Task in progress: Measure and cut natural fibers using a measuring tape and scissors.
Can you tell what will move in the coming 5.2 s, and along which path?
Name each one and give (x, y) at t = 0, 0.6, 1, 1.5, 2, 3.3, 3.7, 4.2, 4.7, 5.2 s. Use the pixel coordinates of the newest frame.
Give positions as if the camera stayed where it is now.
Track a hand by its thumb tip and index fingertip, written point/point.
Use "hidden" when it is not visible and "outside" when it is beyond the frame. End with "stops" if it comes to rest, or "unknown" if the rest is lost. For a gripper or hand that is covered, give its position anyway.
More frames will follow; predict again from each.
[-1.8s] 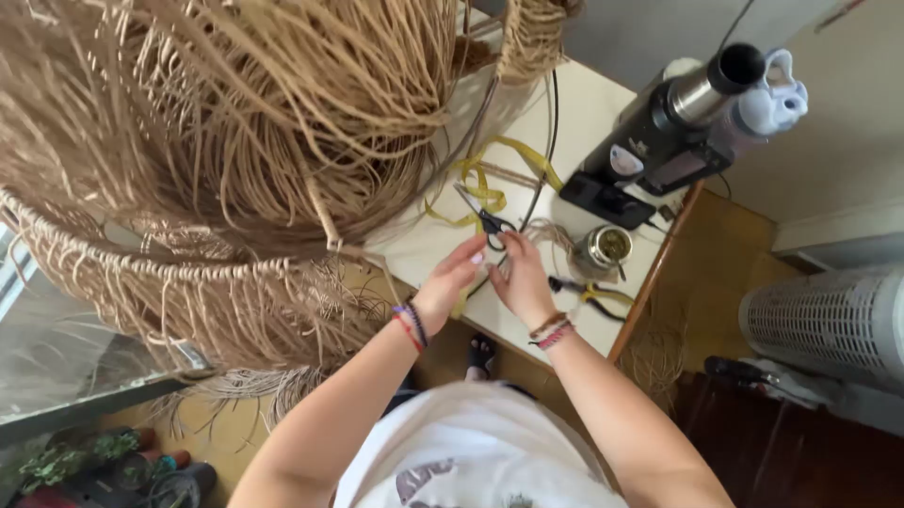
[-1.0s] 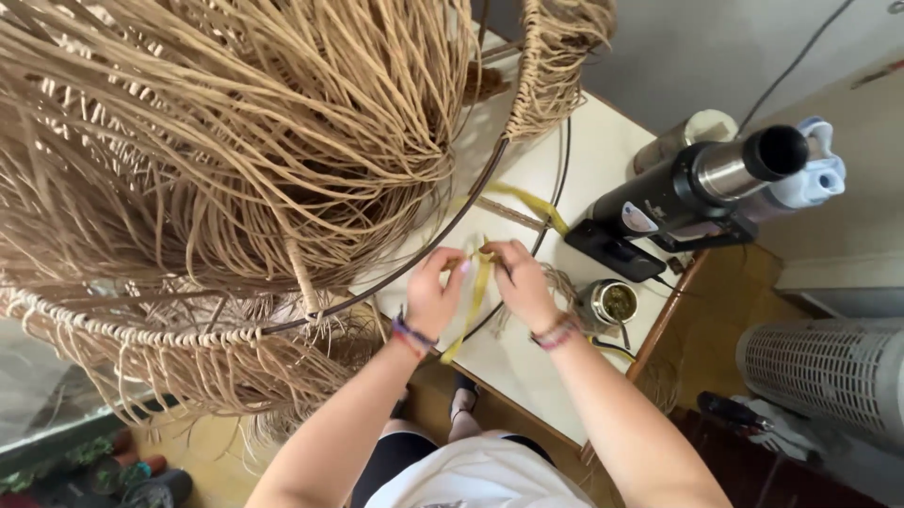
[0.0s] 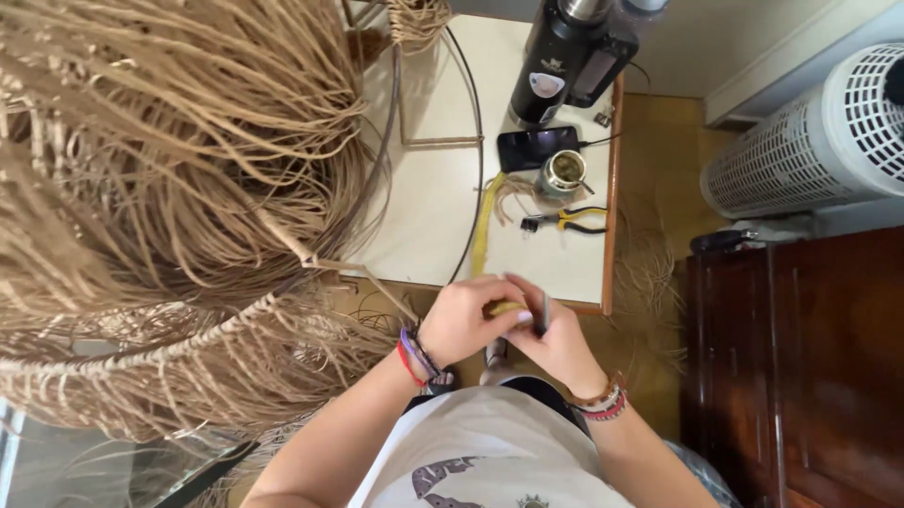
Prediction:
black-handled scissors: (542, 313) (642, 229) (606, 219) (606, 253) (609, 254) (709, 470) outside outside outside outside
yellow measuring tape: (500, 303) (551, 236) (571, 204) (574, 253) (585, 243) (678, 428) outside outside (762, 485) (644, 479)
left hand: (527, 313)/(525, 306) (465, 183)/(479, 178) (590, 205)/(590, 180) (514, 179)/(514, 133) (510, 139)/(520, 113) (638, 397)/(651, 381) outside (688, 496)/(671, 489) (738, 487)/(736, 484) (635, 490)/(642, 490)
right hand: (502, 335)/(505, 277) (612, 223)/(595, 238) (570, 238)/(565, 216) (591, 261)/(582, 261) (589, 263)/(582, 258) (659, 448)/(668, 435) outside outside outside (646, 492)/(641, 494)

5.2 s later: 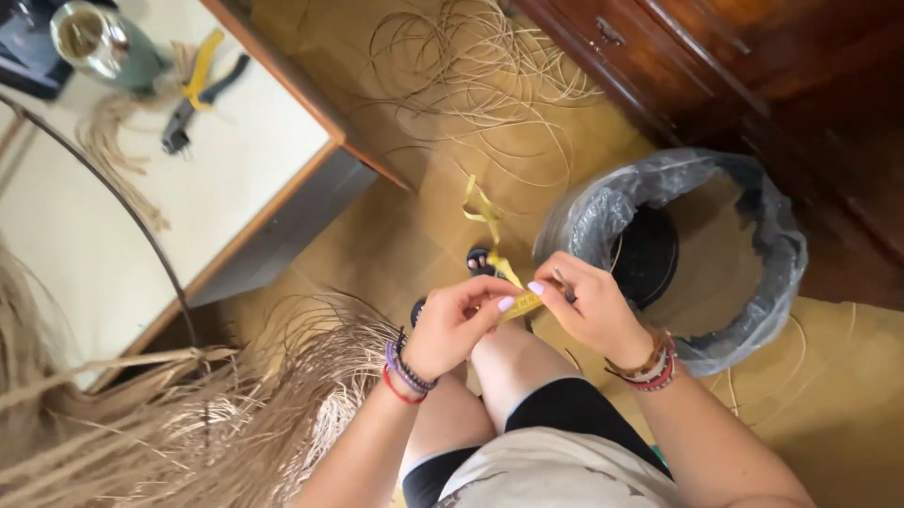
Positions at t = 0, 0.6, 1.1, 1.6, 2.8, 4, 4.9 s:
black-handled scissors: (565, 289) (598, 329) (563, 299) (564, 309) (499, 494) outside outside
yellow measuring tape: (508, 279) (554, 374) (556, 363) (543, 387) (485, 506) outside outside
long tan fiber strand: (617, 251) (617, 251) (617, 251) (617, 251) (491, 342) (498, 353) (487, 348)
left hand: (510, 300)/(522, 289) (575, 441)/(589, 432) (564, 414)/(570, 396) (549, 437)/(550, 414) outside outside outside
right hand: (534, 285)/(536, 289) (607, 335)/(595, 319) (570, 295)/(569, 297) (567, 301)/(564, 297) outside/(510, 501) outside (537, 502)/(529, 500)

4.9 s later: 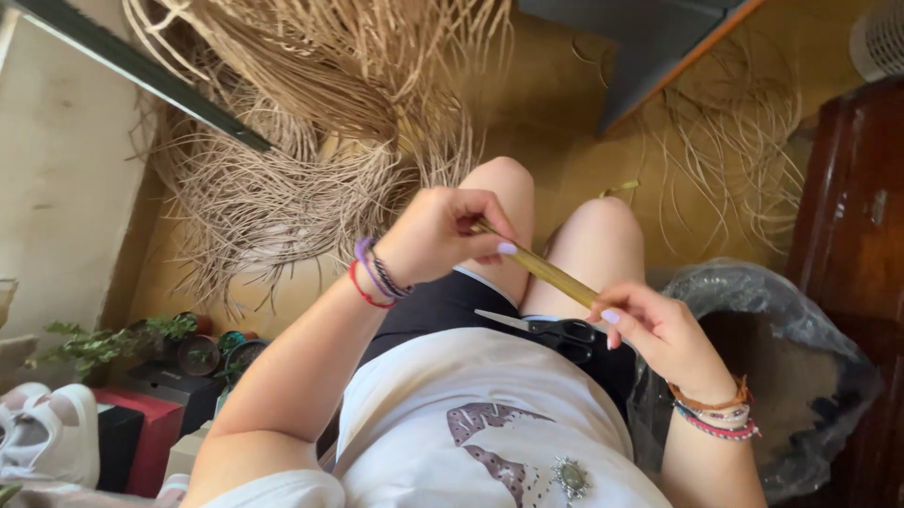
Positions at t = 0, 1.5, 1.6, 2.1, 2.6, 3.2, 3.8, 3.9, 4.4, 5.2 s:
yellow measuring tape: (554, 275) (602, 307) (619, 324) (639, 311) (643, 338) (646, 328) (657, 351) (669, 362) (660, 336) (660, 336)
long tan fiber strand: (544, 262) (529, 300) (578, 325) (559, 313) (565, 329) (557, 324) (580, 348) (592, 356) (601, 287) (572, 290)
left hand: (514, 248)/(505, 245) (492, 260)/(494, 211) (580, 322)/(586, 285) (467, 256)/(471, 253) (592, 342)/(581, 321) (558, 311)/(541, 314) (588, 346)/(590, 343) (614, 355)/(614, 350) (630, 281)/(637, 295) (613, 301)/(608, 298)
right hand: (608, 315)/(596, 310) (647, 345)/(636, 349) (615, 335)/(609, 345) (716, 371)/(695, 368) (607, 337)/(593, 341) (633, 342)/(614, 333) (639, 357)/(623, 364) (640, 356)/(627, 357) (641, 288)/(615, 291) (614, 305)/(604, 305)

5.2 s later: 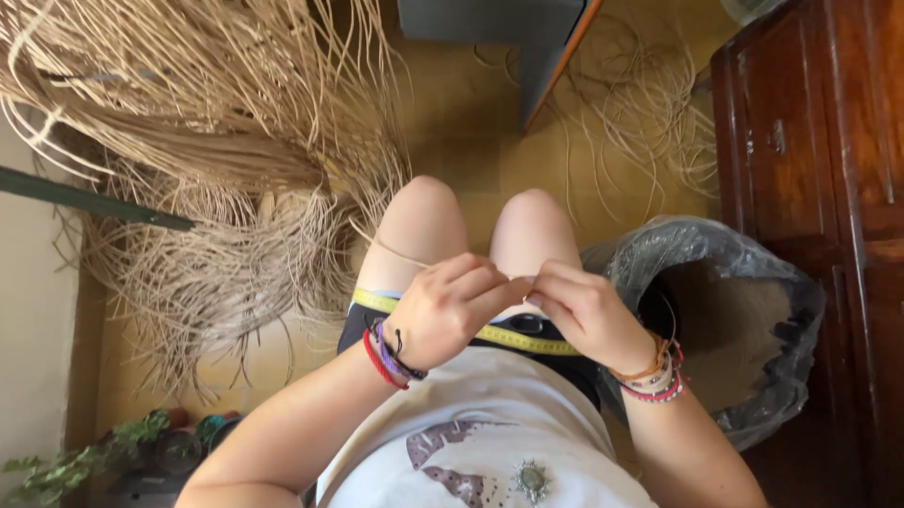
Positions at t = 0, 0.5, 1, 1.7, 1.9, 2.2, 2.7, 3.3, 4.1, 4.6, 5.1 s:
long tan fiber strand: (530, 284) (505, 236) (545, 275) (542, 272) (503, 253) (506, 283) (518, 287) (517, 243) (490, 227) (516, 222) (523, 277)
left hand: (519, 294)/(517, 291) (347, 225)/(353, 221) (532, 329)/(542, 251) (527, 312)/(539, 251) (408, 259)/(412, 255) (452, 238)/(468, 216) (490, 308)/(496, 267) (537, 247)/(562, 244) (484, 285)/(413, 311) (393, 233)/(393, 223) (496, 289)/(488, 283)
right hand: (535, 295)/(527, 297) (647, 290)/(640, 278) (532, 297)/(549, 300) (530, 298)/(540, 301) (612, 279)/(603, 274) (552, 290)/(549, 290) (559, 291)/(556, 295) (535, 247)/(525, 238) (576, 270)/(571, 262) (647, 250)/(647, 257) (561, 285)/(552, 285)

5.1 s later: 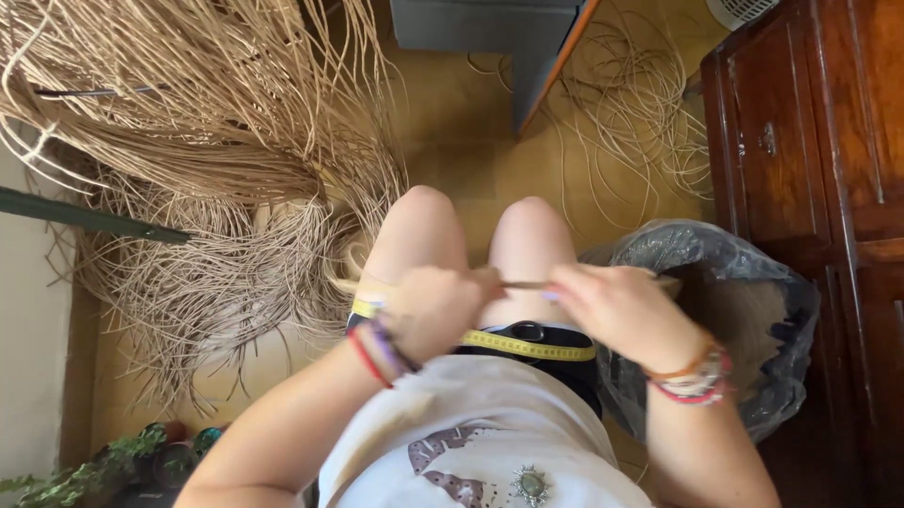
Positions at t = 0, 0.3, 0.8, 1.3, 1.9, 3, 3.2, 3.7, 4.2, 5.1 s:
yellow measuring tape: (492, 341) (492, 341) (492, 341) (492, 341) (466, 331) (500, 311) (523, 323) (507, 317) (511, 309) (503, 297)
long tan fiber strand: (523, 285) (496, 259) (532, 283) (508, 264) (435, 214) (485, 185) (453, 255) (456, 247) (468, 240) (447, 236)
left hand: (495, 298)/(488, 292) (412, 274)/(410, 244) (481, 284)/(476, 282) (453, 264)/(452, 262) (398, 321)/(385, 302) (451, 322)/(457, 316) (516, 328)/(513, 316) (490, 322)/(487, 306) (474, 305)/(487, 288) (506, 281)/(501, 285)
right hand: (560, 292)/(551, 293) (588, 280)/(586, 280) (595, 280)/(584, 291) (566, 274)/(558, 282) (540, 262)/(528, 269) (595, 274)/(578, 274) (536, 302)/(521, 297) (539, 294)/(522, 291) (544, 290)/(526, 287) (515, 296)/(499, 273)

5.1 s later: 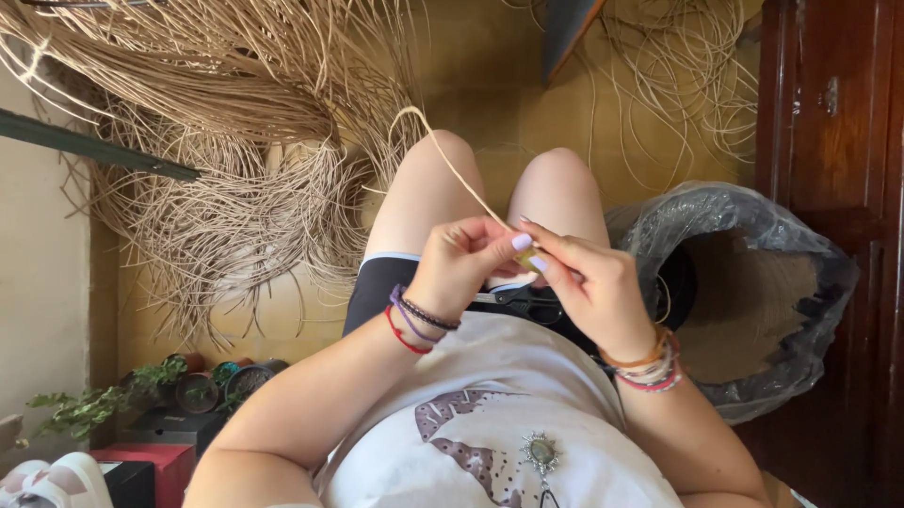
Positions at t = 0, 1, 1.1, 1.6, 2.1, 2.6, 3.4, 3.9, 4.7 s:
black-handled scissors: (514, 299) (514, 299) (514, 299) (514, 299) (514, 299) (514, 299) (514, 299) (514, 299) (555, 285)
yellow measuring tape: (528, 258) (541, 263) (542, 253) (539, 280) (543, 282) (528, 280) (459, 254) (503, 220) (524, 206)
long tan fiber strand: (469, 188) (530, 254) (528, 241) (563, 282) (543, 272) (527, 270) (566, 273) (530, 247) (517, 207)
left hand: (529, 240)/(522, 244) (497, 249)/(493, 245) (446, 224)/(438, 219) (552, 295)/(557, 269) (468, 261)/(488, 262) (438, 254)/(454, 255) (562, 276)/(554, 270) (519, 251)/(517, 247) (484, 219)/(489, 225)
right hand: (538, 256)/(523, 231) (598, 271)/(584, 278) (650, 279)/(634, 287) (584, 291)/(577, 301) (632, 287)/(614, 285) (620, 291)/(601, 290) (574, 274)/(570, 279) (564, 264)/(555, 245) (574, 307)/(560, 272)

